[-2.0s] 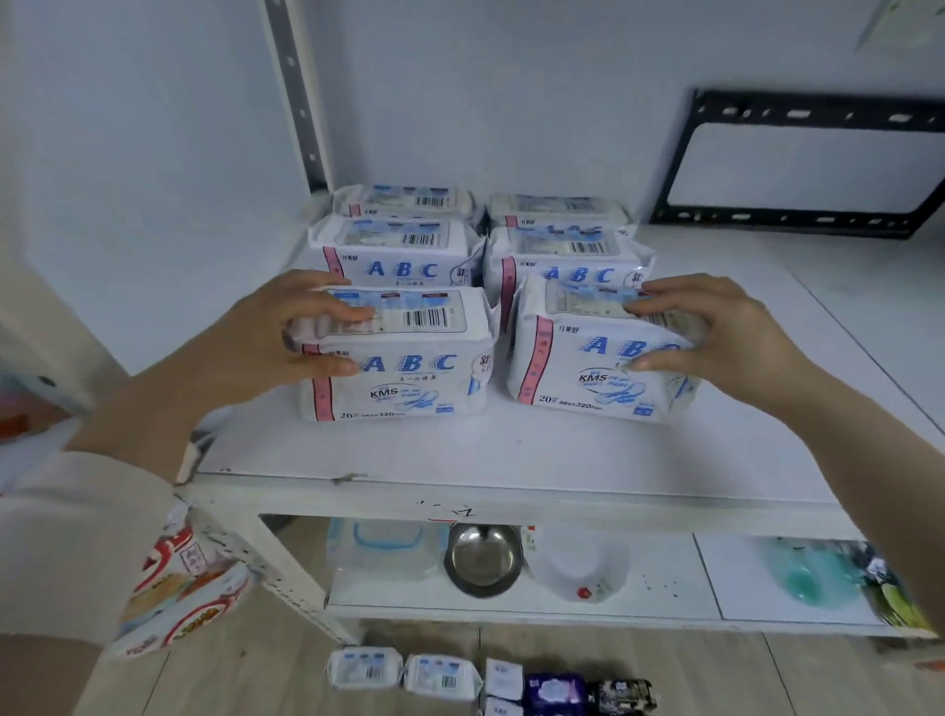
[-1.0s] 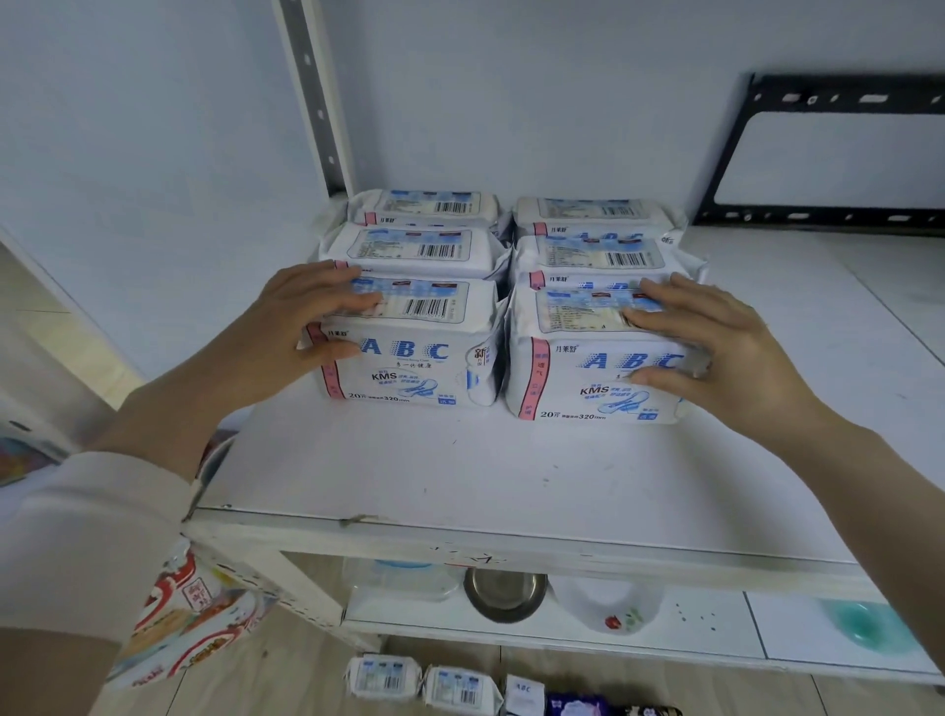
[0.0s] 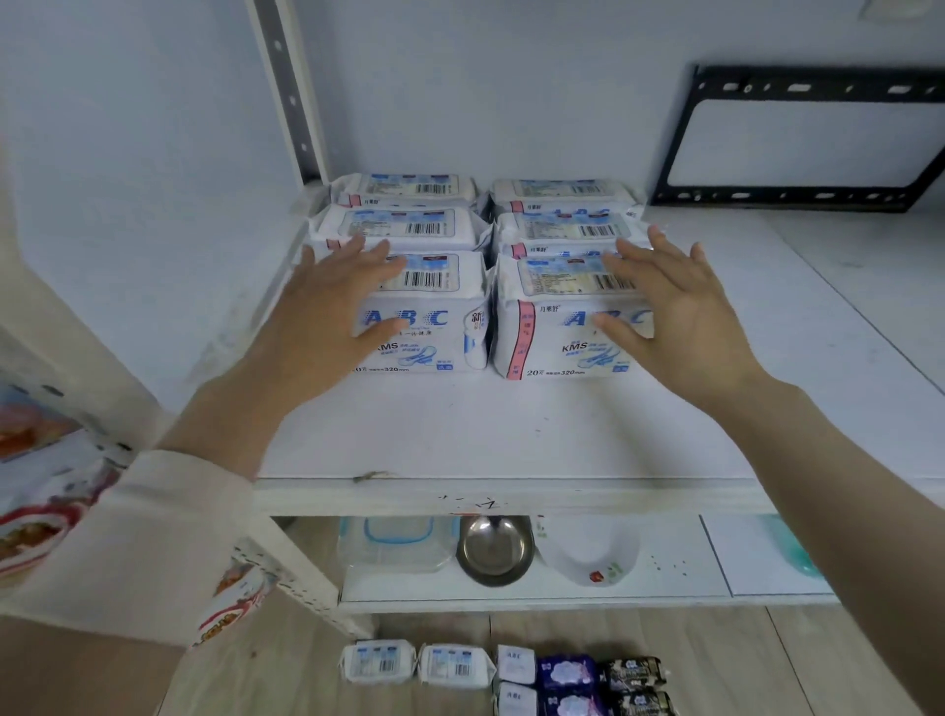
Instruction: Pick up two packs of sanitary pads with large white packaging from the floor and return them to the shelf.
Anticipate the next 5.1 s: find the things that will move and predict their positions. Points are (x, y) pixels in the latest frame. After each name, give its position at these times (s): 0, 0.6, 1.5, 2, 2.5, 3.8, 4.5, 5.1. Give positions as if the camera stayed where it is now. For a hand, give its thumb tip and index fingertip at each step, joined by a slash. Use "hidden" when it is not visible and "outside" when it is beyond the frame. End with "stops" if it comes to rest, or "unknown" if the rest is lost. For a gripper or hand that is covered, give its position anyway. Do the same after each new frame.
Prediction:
large white ABC sanitary pad pack: (378, 661) (378, 661) (378, 661) (378, 661) (378, 661) outside outside outside
large white ABC sanitary pad pack: (455, 666) (455, 666) (455, 666) (455, 666) (455, 666) (430, 692) outside outside
left hand: (403, 314)/(404, 245) (413, 527)/(415, 443) outside outside (376, 701)/(373, 654) outside outside outside
right hand: (593, 312)/(608, 254) (604, 563)/(616, 472) outside outside (450, 707)/(458, 658) (434, 709)/(437, 671) outside outside/(580, 697)

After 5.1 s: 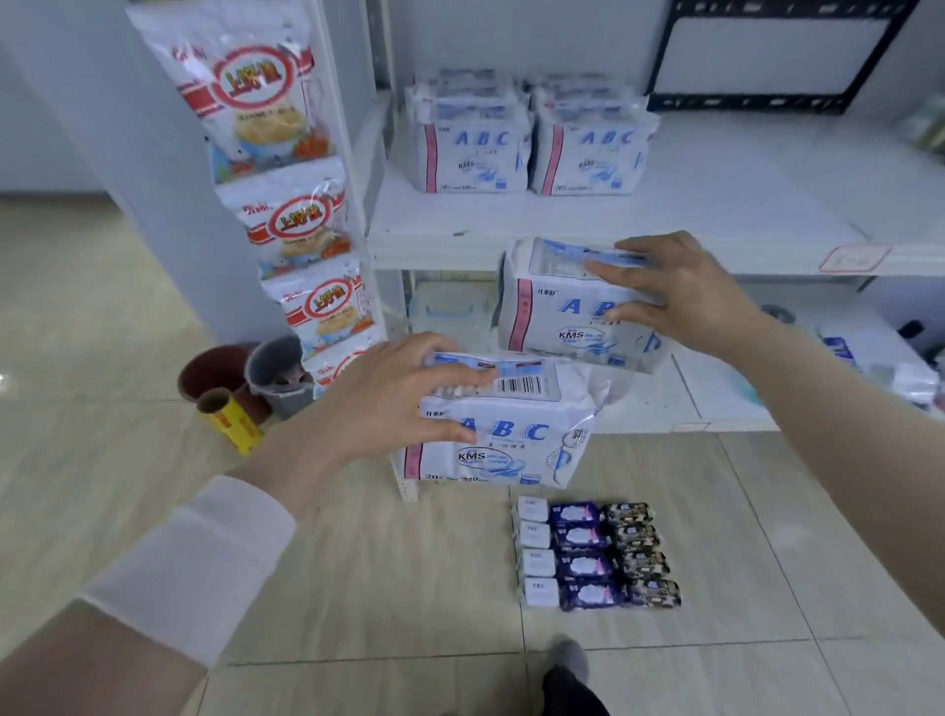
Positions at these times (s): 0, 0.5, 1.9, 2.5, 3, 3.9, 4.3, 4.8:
large white ABC sanitary pad pack: (499, 421) (526, 220) (484, 174) (477, 167) (462, 186) stops
large white ABC sanitary pad pack: (583, 304) (679, 186) (598, 182) (610, 182) (606, 182) (598, 186) stops
left hand: (478, 434)/(490, 370) (503, 227)/(503, 176) (461, 181)/(468, 138) (419, 82)/(412, 68) (376, 110)/(413, 122) (371, 133)/(386, 144) (483, 248)/(451, 250) (593, 409)/(565, 372)
right hand: (605, 314)/(595, 262) (703, 182)/(697, 126) (621, 166)/(604, 143) (714, 100)/(702, 96) (692, 123)/(659, 125) (723, 142)/(705, 154) (747, 211)/(741, 198) (707, 402)/(707, 375)

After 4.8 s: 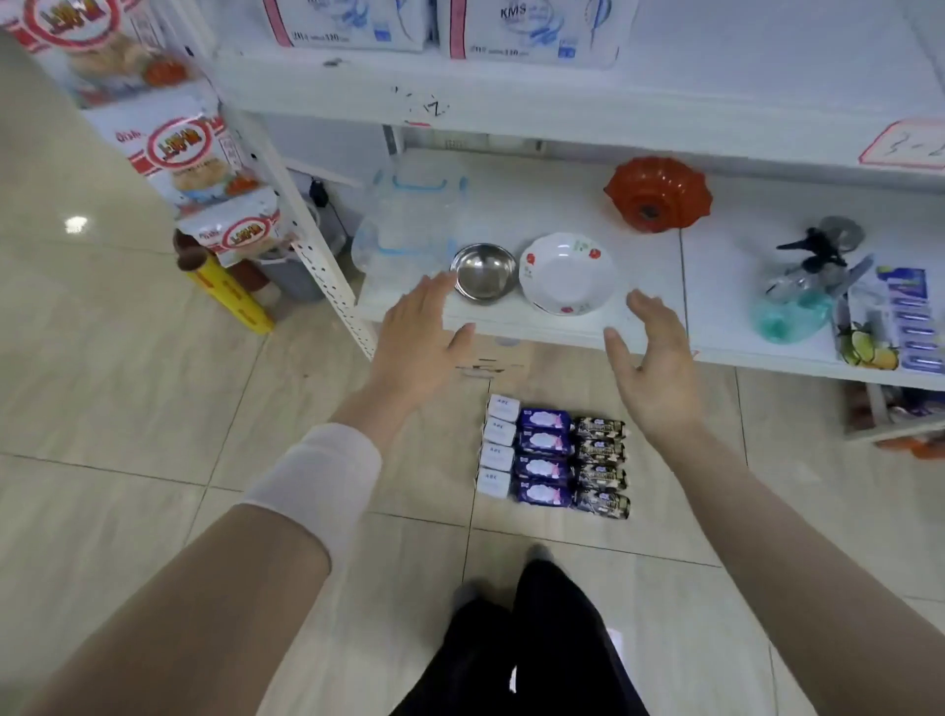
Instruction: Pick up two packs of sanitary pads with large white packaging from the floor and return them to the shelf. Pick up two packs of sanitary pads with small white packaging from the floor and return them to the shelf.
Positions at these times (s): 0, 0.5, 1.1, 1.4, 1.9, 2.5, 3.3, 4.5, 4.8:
small white and yellow ABC pad pack: (493, 483) (493, 483) (493, 483) (488, 487) (483, 500) (482, 485) (790, 411) outside outside
small white and yellow ABC pad pack: (496, 458) (496, 458) (496, 458) (496, 458) (493, 459) (498, 440) (797, 257) outside outside
left hand: (466, 318)/(447, 268) (497, 494)/(493, 454) (483, 497)/(489, 469) (483, 498)/(487, 472) (475, 503)/(482, 484) (475, 482)/(477, 472) (707, 354)/(706, 338) outside outside
right hand: (609, 329)/(629, 295) (556, 480)/(564, 451) (499, 465)/(498, 453) (497, 466)/(497, 455) (499, 473)/(497, 454) (502, 437)/(500, 425) (822, 218)/(807, 195) outside outside

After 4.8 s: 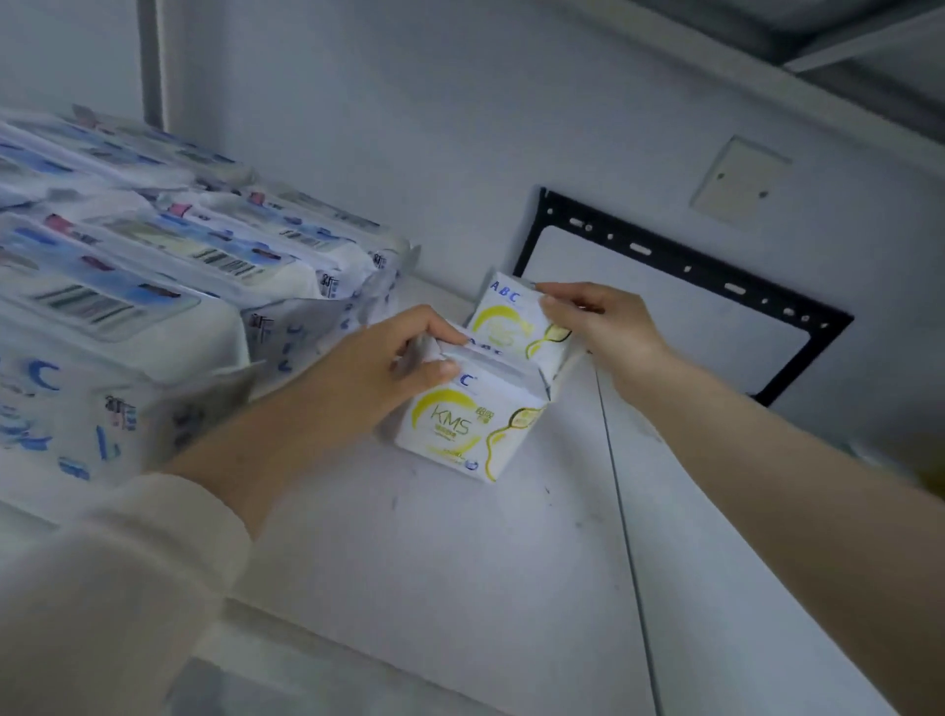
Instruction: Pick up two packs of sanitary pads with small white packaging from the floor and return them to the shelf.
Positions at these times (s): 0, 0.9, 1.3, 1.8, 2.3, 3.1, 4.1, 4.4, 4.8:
small white and yellow ABC pad pack: (467, 413) (487, 384) (457, 345) (451, 340) (459, 334) (432, 337) stops
small white and yellow ABC pad pack: (520, 328) (478, 309) (473, 292) (461, 281) (464, 276) (437, 287) stops
left hand: (467, 366)/(473, 347) (475, 413)/(481, 359) (451, 336)/(465, 294) (444, 328)/(455, 293) (461, 314)/(459, 269) (261, 713)/(293, 555) outside outside outside
right hand: (541, 302)/(536, 287) (491, 295)/(482, 283) (478, 288)/(470, 273) (467, 284)/(458, 266) (482, 266)/(472, 253) (422, 678)/(455, 569) outside outside outside

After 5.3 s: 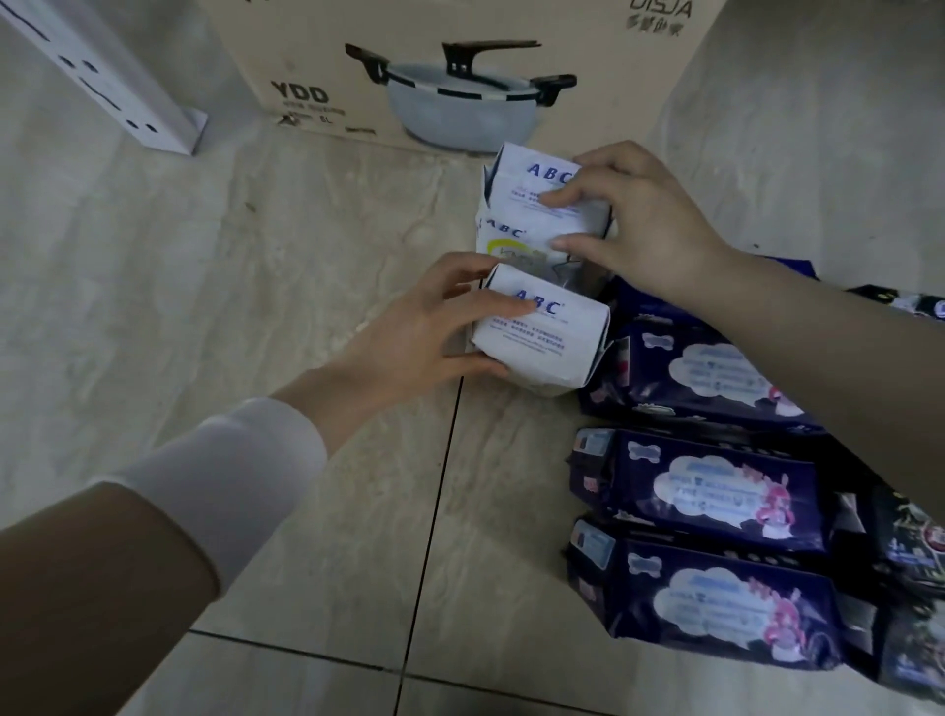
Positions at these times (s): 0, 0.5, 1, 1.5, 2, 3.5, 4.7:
small white and yellow ABC pad pack: (540, 328) (466, 358) hidden hidden hidden hidden hidden
small white and yellow ABC pad pack: (542, 207) (580, 82) hidden hidden hidden hidden hidden
left hand: (509, 356)/(524, 294) (409, 350)/(431, 226) unknown
right hand: (555, 248)/(550, 199) (622, 31)/outside unknown

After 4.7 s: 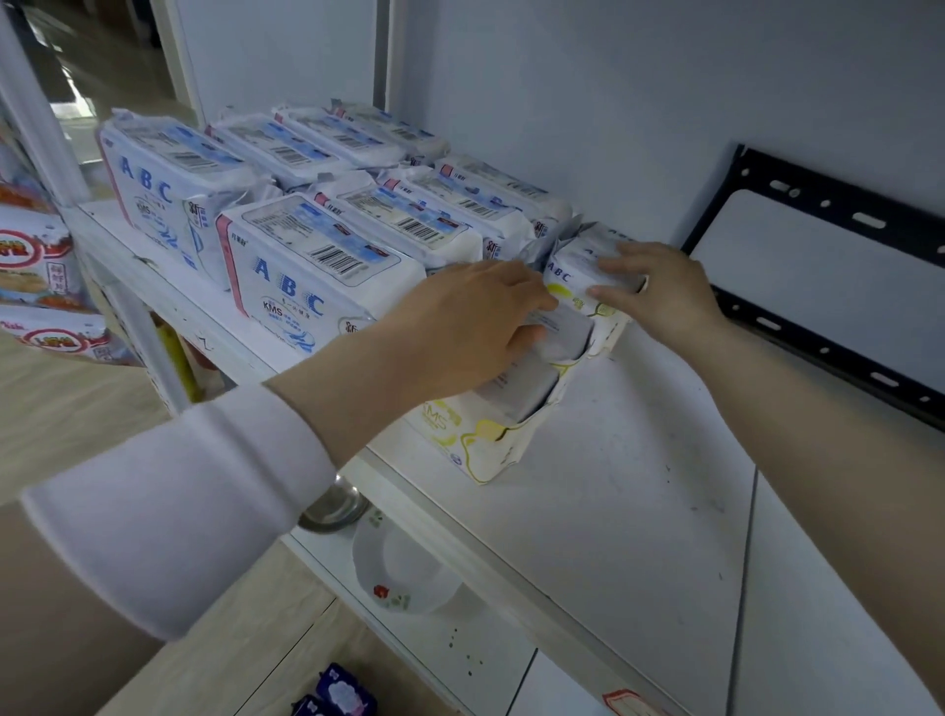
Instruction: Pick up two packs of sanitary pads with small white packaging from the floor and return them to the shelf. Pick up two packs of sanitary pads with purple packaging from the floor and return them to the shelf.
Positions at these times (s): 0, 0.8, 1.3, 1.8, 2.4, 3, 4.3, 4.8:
small white and yellow ABC pad pack: (588, 281) (574, 289) (566, 289) (583, 285) (583, 285) (583, 285) hidden hidden
small white and yellow ABC pad pack: (608, 241) (608, 241) (608, 241) (609, 253) (605, 264) (601, 262) hidden hidden
left hand: (546, 313)/(564, 278) (550, 326)/(561, 306) (546, 329)/(555, 309) (571, 304)/(585, 279) (572, 323)/(583, 296) (576, 313)/(587, 283) outside outside
right hand: (588, 290)/(598, 259) (575, 302)/(577, 271) (576, 294)/(560, 273) (609, 271)/(618, 240) (616, 285)/(610, 256) (622, 245)/(613, 234) outside outside

